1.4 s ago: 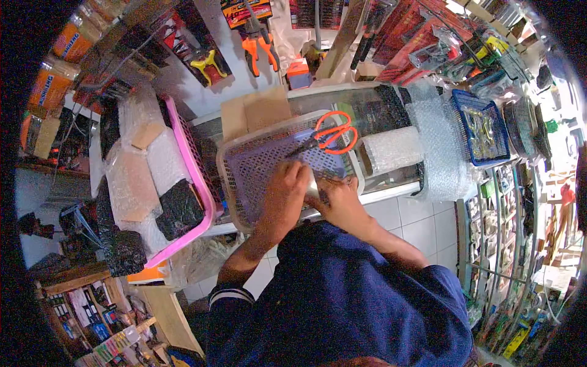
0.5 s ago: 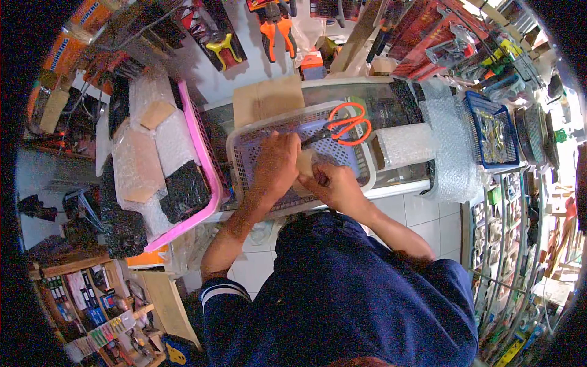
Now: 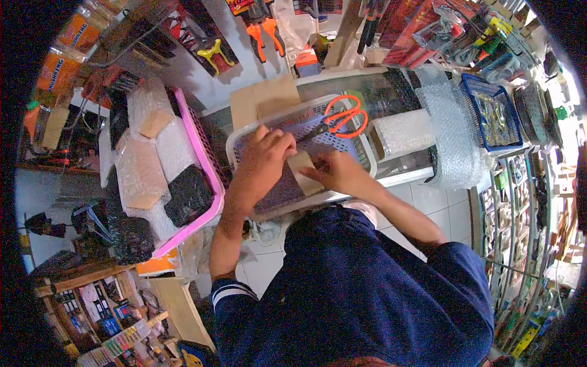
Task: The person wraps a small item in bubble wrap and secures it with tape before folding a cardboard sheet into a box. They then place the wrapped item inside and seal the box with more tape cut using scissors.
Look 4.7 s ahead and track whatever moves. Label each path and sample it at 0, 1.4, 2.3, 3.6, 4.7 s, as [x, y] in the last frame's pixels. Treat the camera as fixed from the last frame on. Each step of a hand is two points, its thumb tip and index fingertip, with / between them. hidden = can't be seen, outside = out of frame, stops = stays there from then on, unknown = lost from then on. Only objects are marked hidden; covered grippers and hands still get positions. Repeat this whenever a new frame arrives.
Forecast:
orange-handled scissors: [338, 121] [342, 151] [339, 154] [340, 156] [326, 126]
left hand: [289, 151]/[288, 146] [298, 162]/[295, 155] [298, 164]/[296, 156] [292, 164]/[294, 157] [254, 151]/[280, 128]
right hand: [304, 171]/[319, 172] [350, 172]/[325, 140] [350, 167]/[333, 138] [344, 178]/[326, 140] [333, 128]/[319, 119]

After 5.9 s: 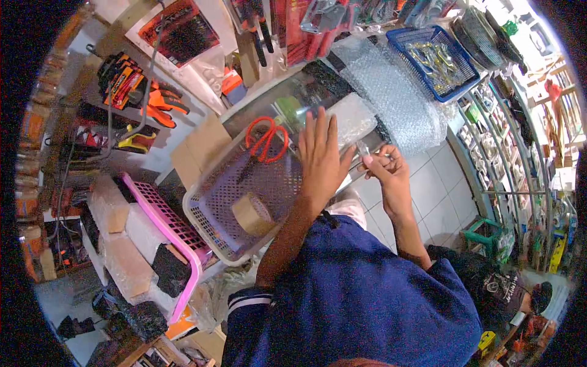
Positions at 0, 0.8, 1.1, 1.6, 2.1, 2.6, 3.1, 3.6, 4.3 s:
bubble-wrapped box: [347, 121] [344, 122] [343, 122] [342, 122] [341, 123] [346, 119] [347, 117] [285, 187] [124, 231]
left hand: [350, 146]/[334, 115] [343, 149]/[340, 126] [344, 147]/[345, 126] [344, 147]/[345, 133] [345, 148]/[345, 133] [353, 139]/[341, 109] [356, 138]/[329, 106] [289, 218]/[239, 179] [120, 229]/[102, 239]
right hand: [369, 160]/[378, 155] [363, 139]/[373, 134] [358, 139]/[370, 134] [356, 143]/[371, 138] [353, 141]/[369, 141] [354, 146]/[368, 151] [361, 151]/[366, 148] [339, 148]/[345, 139] [336, 152]/[340, 148]

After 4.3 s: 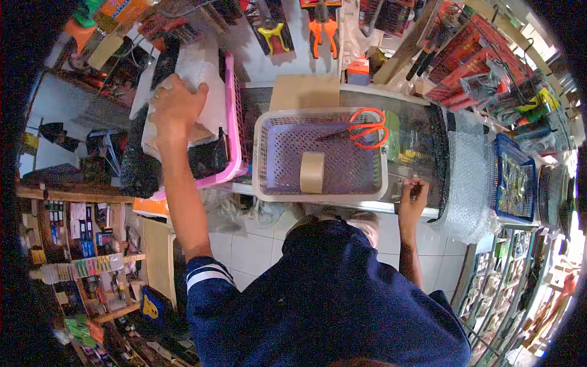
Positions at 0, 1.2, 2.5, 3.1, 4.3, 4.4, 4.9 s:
brown folding cardboard box: [305, 93] [305, 93] [325, 89] [406, 112] [343, 184] [340, 185] [357, 197]
left hand: [199, 86]/[173, 80] [363, 220]/[371, 194] [353, 210]/[365, 195] [362, 230]/[370, 196] [333, 222]/[317, 173] [332, 223]/[317, 175] [343, 233]/[340, 190]
right hand: [407, 183]/[411, 183] [462, 177]/[469, 173] [346, 77]/[359, 74] [452, 141]/[455, 145] [367, 198]/[373, 176] [368, 194]/[387, 160] [386, 223]/[414, 181]

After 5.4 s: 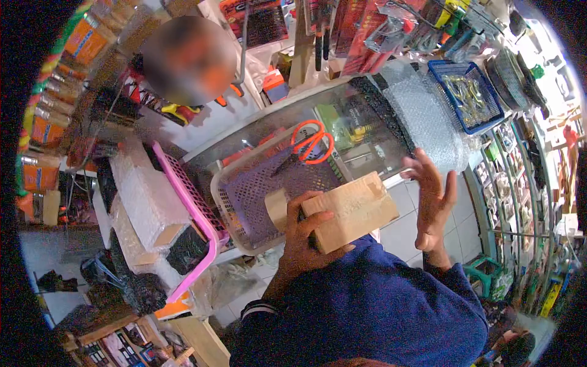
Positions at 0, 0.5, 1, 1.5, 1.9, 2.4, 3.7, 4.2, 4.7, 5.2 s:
orange-handled scissors: [306, 147] [306, 147] [306, 147] [306, 147] [306, 147] [306, 147] [302, 154] [322, 148] [319, 137] [323, 152]
brown folding cardboard box: [349, 211] [375, 205] [402, 175] [370, 142] [378, 125] [377, 138] stops
left hand: [352, 244]/[330, 211] [367, 235]/[346, 186] [413, 200]/[391, 168] [397, 152]/[374, 142] [400, 142]/[385, 123] [281, 201]/[265, 187] [269, 190]/[269, 187] [263, 181]/[264, 180] [264, 181]/[262, 178] [272, 188]/[267, 185]
right hand: [407, 248]/[405, 168] [387, 231]/[381, 186] [425, 191]/[413, 158] [451, 169]/[447, 146] [449, 180]/[446, 167] [438, 185]/[430, 176] [312, 150]/[307, 140] [334, 145]/[320, 137] [328, 144]/[304, 135] [338, 163]/[310, 142]

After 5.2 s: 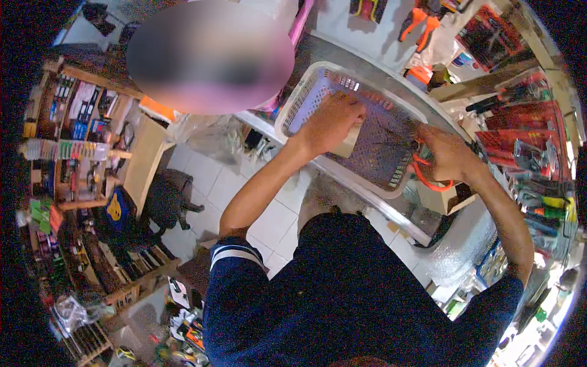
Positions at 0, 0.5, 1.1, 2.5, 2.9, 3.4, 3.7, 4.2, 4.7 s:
orange-handled scissors: [417, 151] [410, 152] [423, 147] [410, 147] [411, 145] [425, 141] [434, 141] [422, 144] [422, 144]
roll of clear packing tape: [347, 139] [351, 139] [353, 139] [370, 149] [371, 146] [371, 146] [371, 146] [376, 146] [365, 143]
left hand: [358, 122]/[357, 117] [359, 126]/[360, 122] [362, 128]/[361, 123] [378, 134]/[376, 127] [365, 119]/[367, 98] [372, 144]/[374, 114] [375, 140]/[384, 110] [363, 125]/[381, 100] [367, 116]/[376, 104]
right hand: [416, 170]/[417, 135] [404, 171]/[409, 132] [419, 167]/[424, 130] [414, 159]/[407, 130] [424, 166]/[413, 133] [430, 155]/[427, 124] [439, 145]/[437, 126] [375, 160]/[394, 148] [366, 140]/[373, 154]

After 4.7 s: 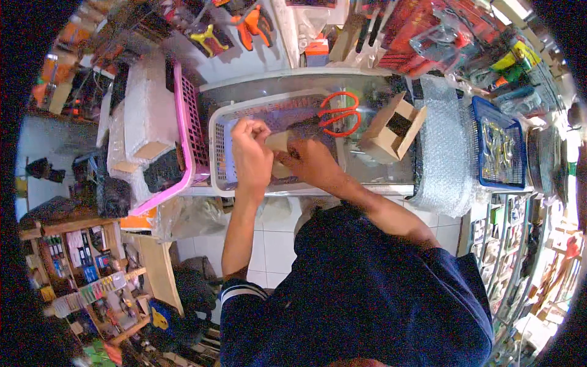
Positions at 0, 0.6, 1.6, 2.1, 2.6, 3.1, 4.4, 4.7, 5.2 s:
roll of clear packing tape: [282, 154] [297, 159] stops
brown folding cardboard box: [393, 129] [393, 129] [393, 129] [391, 111] [393, 153] [385, 153] [366, 135] [373, 146] [383, 150]
left hand: [262, 135]/[258, 122] [263, 213]/[262, 157] [431, 143]/[427, 104] [399, 129]/[405, 99] [393, 175]/[415, 147] [397, 178]/[415, 153] [343, 123]/[357, 121] [366, 138]/[363, 125] [402, 161]/[395, 130]
right hand: [276, 154]/[294, 158] [327, 178]/[330, 154] [451, 156]/[451, 151] [446, 158]/[444, 154] [424, 158]/[434, 149] [421, 163]/[433, 148] [399, 208]/[451, 178] [402, 187]/[444, 158] [388, 183]/[425, 158]

